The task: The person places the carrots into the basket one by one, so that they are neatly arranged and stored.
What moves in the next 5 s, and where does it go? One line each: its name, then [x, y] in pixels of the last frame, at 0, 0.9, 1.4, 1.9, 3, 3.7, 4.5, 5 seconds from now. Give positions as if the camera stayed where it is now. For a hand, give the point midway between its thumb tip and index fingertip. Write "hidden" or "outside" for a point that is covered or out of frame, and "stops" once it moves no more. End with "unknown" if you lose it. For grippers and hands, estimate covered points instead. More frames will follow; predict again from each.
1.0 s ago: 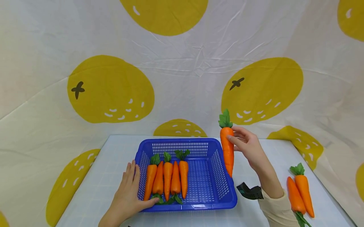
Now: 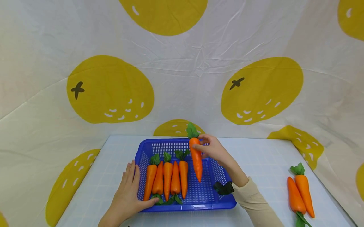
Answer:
toy carrot with green leaves: [196, 156] [194, 169] [197, 177] stops
right hand: [195, 145] [190, 162] [193, 169] [191, 169] [201, 153] [243, 148] [306, 184] [299, 199]

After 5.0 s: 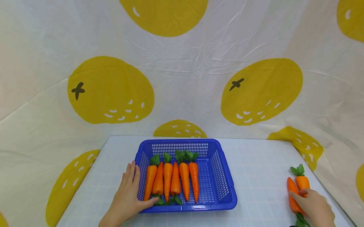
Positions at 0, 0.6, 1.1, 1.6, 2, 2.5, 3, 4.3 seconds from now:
toy carrot with green leaves: [295, 198] [293, 197] [290, 192] [281, 182] [270, 174] [257, 164] [245, 154] [213, 161]
right hand: [299, 200] [296, 201] [293, 195] [283, 183] [271, 172] [258, 162] [245, 152] [210, 155]

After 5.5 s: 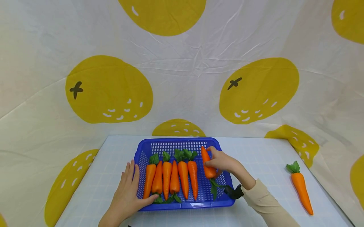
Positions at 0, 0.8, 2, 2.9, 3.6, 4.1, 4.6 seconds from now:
toy carrot with green leaves: [209, 166] [206, 169] [204, 175] [202, 178] stops
right hand: [205, 159] [200, 160] [196, 168] [195, 171] [199, 163] [220, 154] [257, 155]

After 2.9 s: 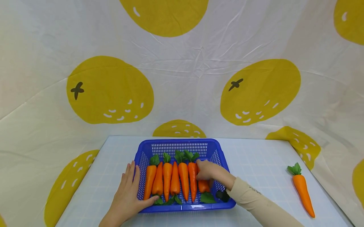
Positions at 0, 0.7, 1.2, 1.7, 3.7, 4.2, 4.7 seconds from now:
toy carrot with green leaves: [303, 191] [303, 191] [303, 191] hidden hidden [285, 181] [275, 174]
right hand: [196, 172] [200, 164] [221, 156] [258, 157] unknown

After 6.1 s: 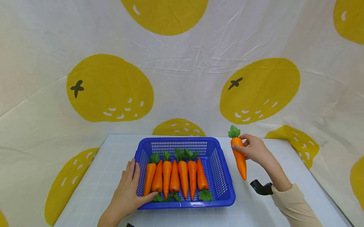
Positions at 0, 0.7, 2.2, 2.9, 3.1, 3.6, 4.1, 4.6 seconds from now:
toy carrot with green leaves: [239, 154] [220, 157] [211, 168] [208, 172] stops
right hand: [236, 145] [215, 147] [206, 159] [204, 162] stops

